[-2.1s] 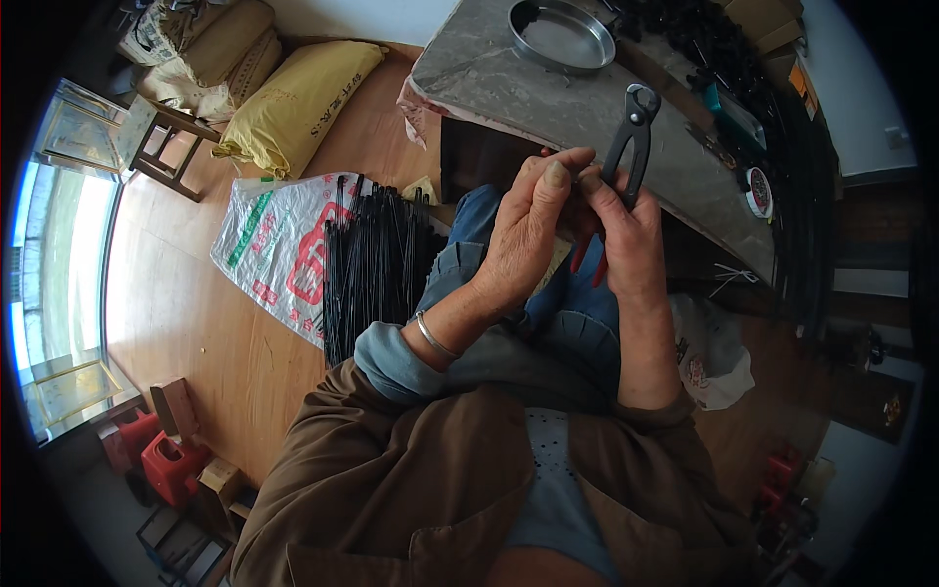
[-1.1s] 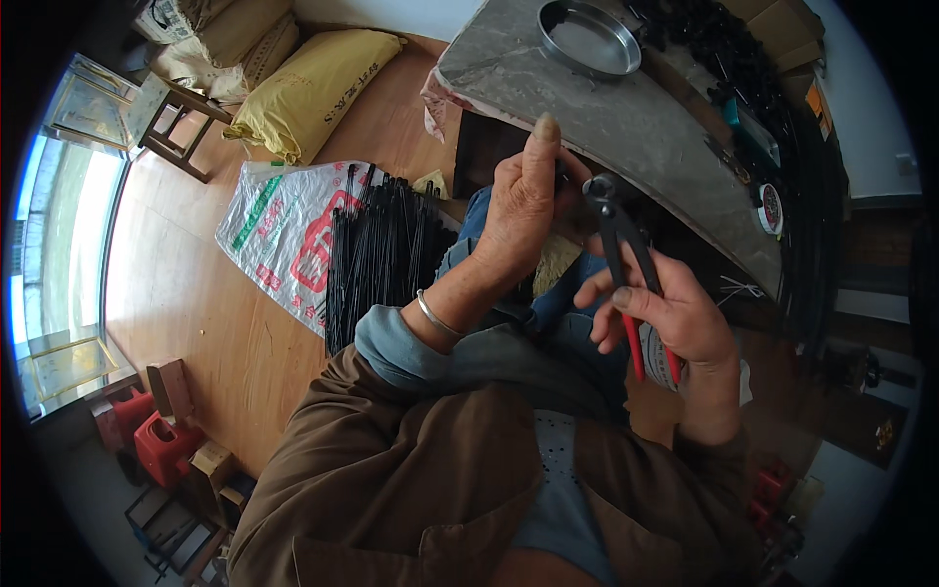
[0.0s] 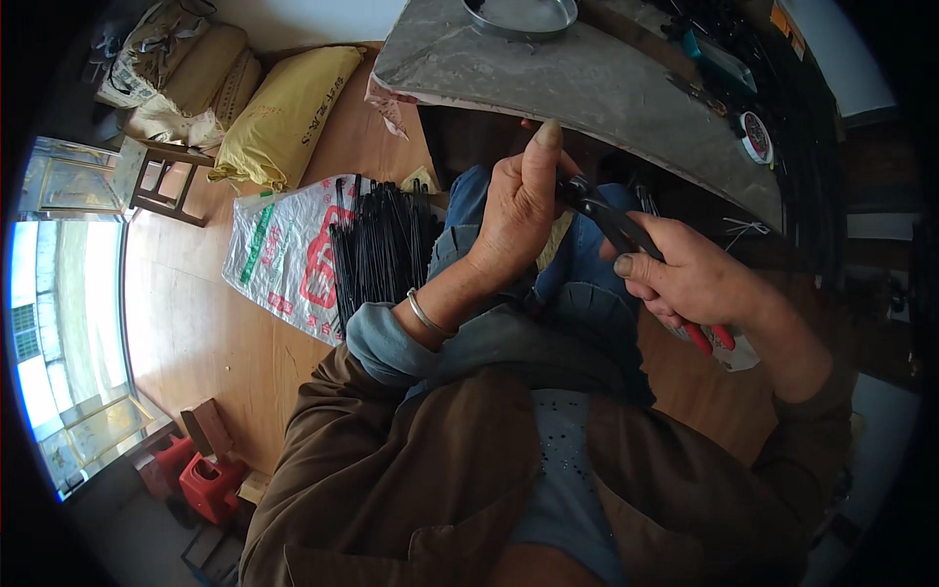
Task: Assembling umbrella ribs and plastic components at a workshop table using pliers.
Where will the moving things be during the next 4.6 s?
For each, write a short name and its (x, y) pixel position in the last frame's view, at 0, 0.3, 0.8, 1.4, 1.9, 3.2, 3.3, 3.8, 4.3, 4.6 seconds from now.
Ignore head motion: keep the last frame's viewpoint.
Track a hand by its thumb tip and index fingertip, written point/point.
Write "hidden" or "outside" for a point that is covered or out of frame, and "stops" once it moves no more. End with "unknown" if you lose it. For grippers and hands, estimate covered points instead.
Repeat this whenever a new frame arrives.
red-handled pliers: (640, 252) (617, 163) (669, 102) (704, 129) stops
bundle of black umbrella ribs: (558, 205) (485, 250) (331, 286) (379, 250) hidden hidden hidden hidden hidden hidden
bundle of black umbrella ribs: hidden hidden hidden hidden hidden (856, 160) (867, 168) (775, 50) outside outside
left hand: (542, 123)/(577, 186) (496, 52)/(518, 72) (264, 151)/(258, 151) (387, 213)/(362, 214) (390, 218)/(379, 223) (474, 190)/(473, 191) (531, 195)/(533, 193) (820, 26)/(806, 56) unknown
right hand: (621, 268)/(616, 266) (623, 178)/(622, 153) (666, 110)/(685, 95) (768, 144)/(775, 132) (803, 170)/(812, 171) (857, 106)/(850, 106) (866, 112)/(858, 106) (761, 78)/(746, 98) (648, 41)/(641, 53) (664, 69)/(695, 52)

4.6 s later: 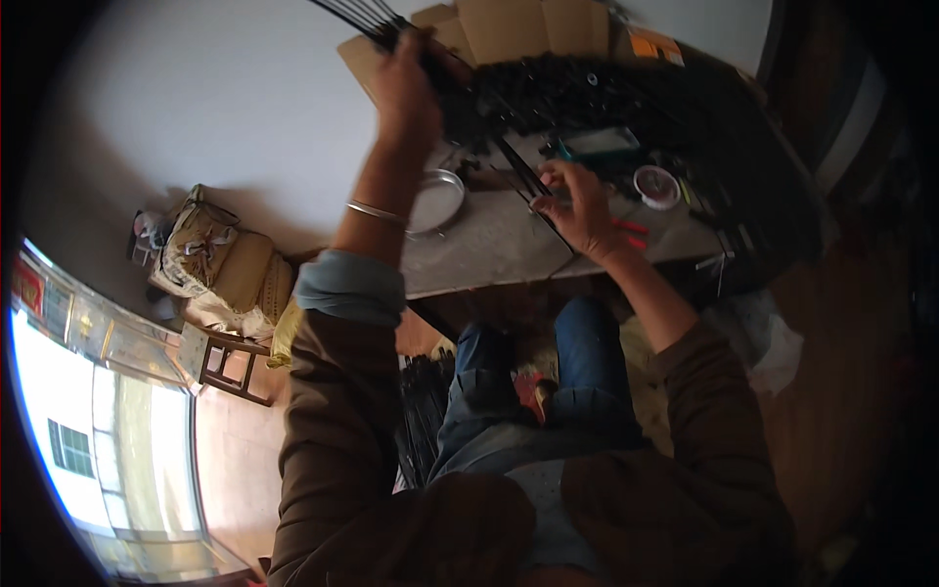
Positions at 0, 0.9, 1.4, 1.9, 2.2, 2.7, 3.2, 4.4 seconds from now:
bundle of black umbrella ribs: (455, 91) (334, 100) (333, 180) (412, 164) (489, 140) (477, 177) (464, 180) (504, 214)
left hand: (415, 32)/(435, 33) (309, 71)/(331, 55) (297, 132)/(321, 105) (403, 112)/(437, 98) (476, 102)/(510, 99) (498, 206)/(507, 210) (501, 200)/(508, 212) (518, 254)/(528, 249)
right hand: (530, 204)/(546, 173) (646, 206)/(648, 199) (719, 128)/(730, 109) (604, 140)/(594, 117) (487, 152)/(482, 135) (482, 209)/(460, 173) (496, 131)/(490, 124) (484, 146)/(467, 156)

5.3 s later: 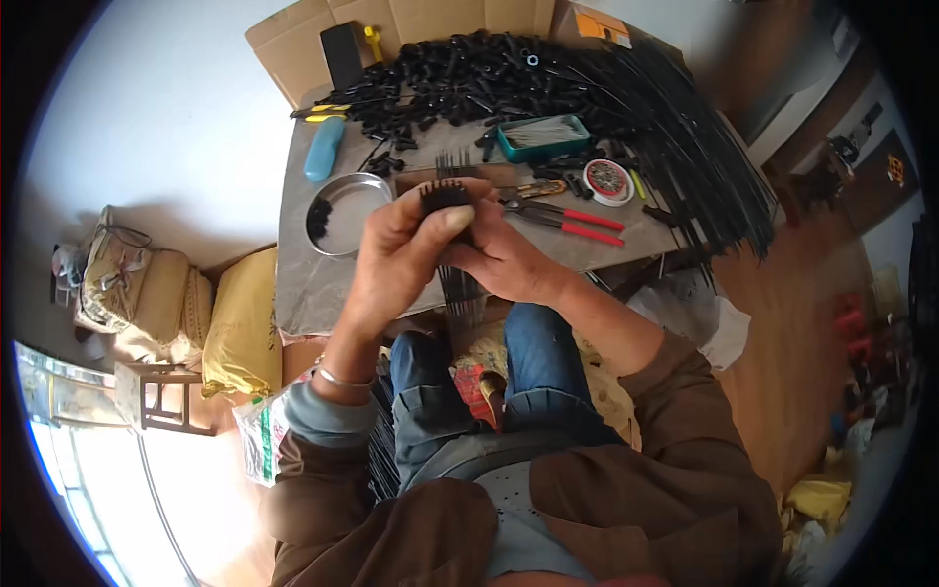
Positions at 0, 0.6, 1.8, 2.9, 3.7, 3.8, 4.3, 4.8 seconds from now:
bundle of black umbrella ribs: (455, 235) (450, 233) (442, 233) (453, 238) (453, 243) (456, 244) (461, 250) (478, 270)
thin metal wire: hidden (525, 124) (468, 172) (472, 185) hidden hidden hidden (479, 178)
left hand: (459, 209)/(477, 186) (470, 211)/(478, 191) (460, 206)/(469, 193) (483, 240)/(483, 198) (478, 237)/(480, 206) (477, 239)/(479, 209) (493, 287)/(485, 234) (495, 302)/(476, 228)
right hand: (436, 258)/(425, 243) (545, 131)/(547, 130) (496, 177)/(485, 163) (468, 209)/(488, 182) (465, 208)/(494, 177) (465, 210)/(492, 175) (425, 188)/(438, 172) (542, 116)/(544, 113)

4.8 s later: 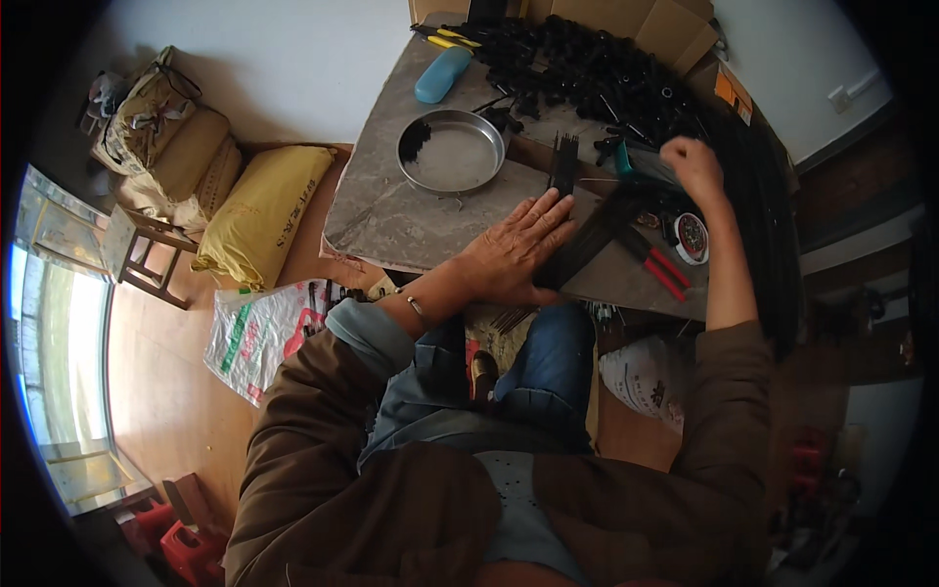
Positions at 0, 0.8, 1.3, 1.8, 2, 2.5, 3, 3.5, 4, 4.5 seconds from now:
thin metal wire: (599, 181) (628, 213) (666, 221) (671, 223) (671, 223) (677, 227) (679, 211) (681, 195) (676, 190) (680, 207)
thin metal wire: hidden hidden (577, 153) (579, 156) (575, 153) (577, 149) (584, 145) (598, 153) (594, 154) (609, 129)
right hand: (665, 150)/(666, 149) (605, 145)/(603, 142) (587, 153)/(584, 148) (592, 154)/(588, 149) (589, 154)/(586, 148) (591, 147)/(585, 141) (594, 143)/(588, 132) (601, 152)/(597, 150) (598, 156)/(596, 151) (623, 130)/(622, 121)

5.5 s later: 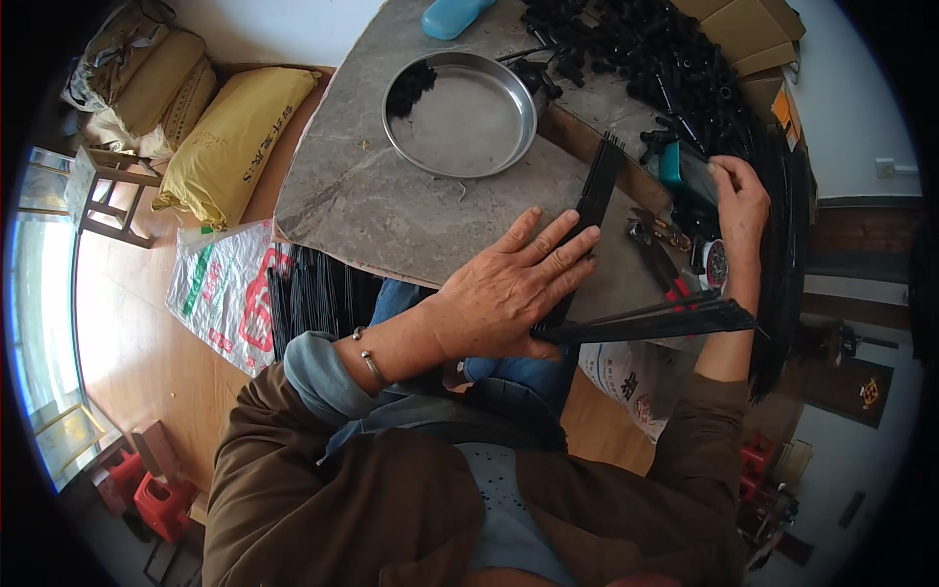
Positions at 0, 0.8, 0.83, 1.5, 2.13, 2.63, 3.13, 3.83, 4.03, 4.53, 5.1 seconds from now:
thin metal wire: (728, 305) (727, 354) (727, 356) (723, 398) (731, 380) (735, 345) (709, 310) (709, 299) (709, 296) (684, 291) (700, 296)
thin metal wire: hidden hidden hidden hidden hidden hidden hidden hidden hidden (710, 163) (620, 144)
right hand: (714, 168)/(716, 160) (657, 159)/(651, 152) (657, 159)/(652, 152) (655, 153)/(651, 144) (652, 154)/(646, 145) (646, 137)/(642, 128) (712, 176)/(715, 174) (730, 166)/(731, 164) (724, 156)/(724, 151) (719, 164)/(721, 162) (640, 146)/(633, 141)

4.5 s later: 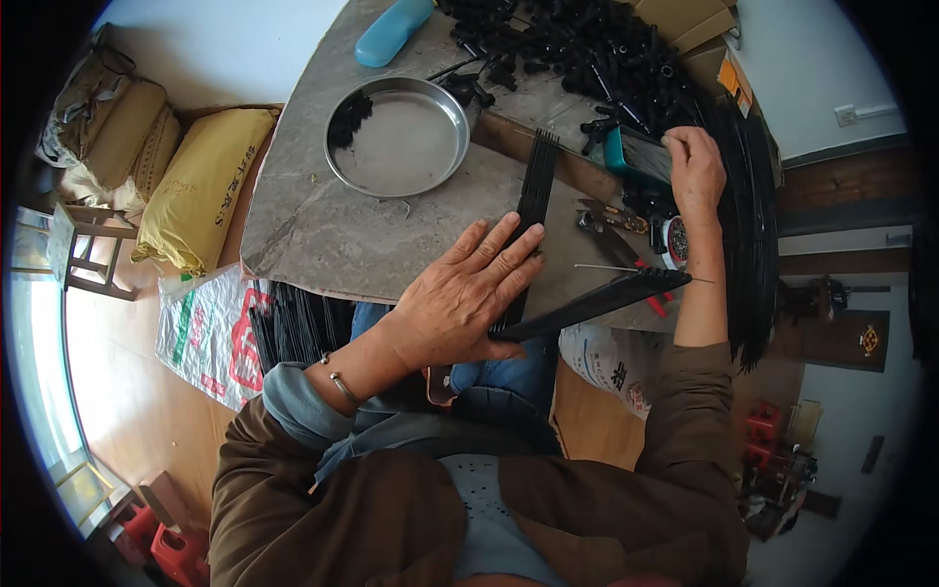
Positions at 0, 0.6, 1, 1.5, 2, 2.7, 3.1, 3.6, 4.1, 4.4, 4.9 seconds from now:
bundle of black umbrella ribs: (514, 311) (514, 313) hidden hidden hidden (514, 309) (518, 309) (531, 284) (385, 305) (458, 418) (483, 333)
thin metal wire: (643, 271) (660, 274) hidden hidden hidden (668, 276) (646, 246) hidden hidden hidden hidden
thin metal wire: (657, 142) (561, 139) (561, 140) (558, 138) (566, 144) (558, 116) (580, 143) hidden hidden hidden hidden
right hand: (667, 142)/(668, 139) (582, 138)/(575, 134) (581, 141)/(573, 136) (571, 138)/(567, 128) (593, 144)/(587, 137) (583, 120)/(578, 110) (593, 144)/(587, 130) (543, 212)/(523, 186) (489, 425)/(471, 418) (487, 442)/(479, 437) (503, 471)/(480, 449)

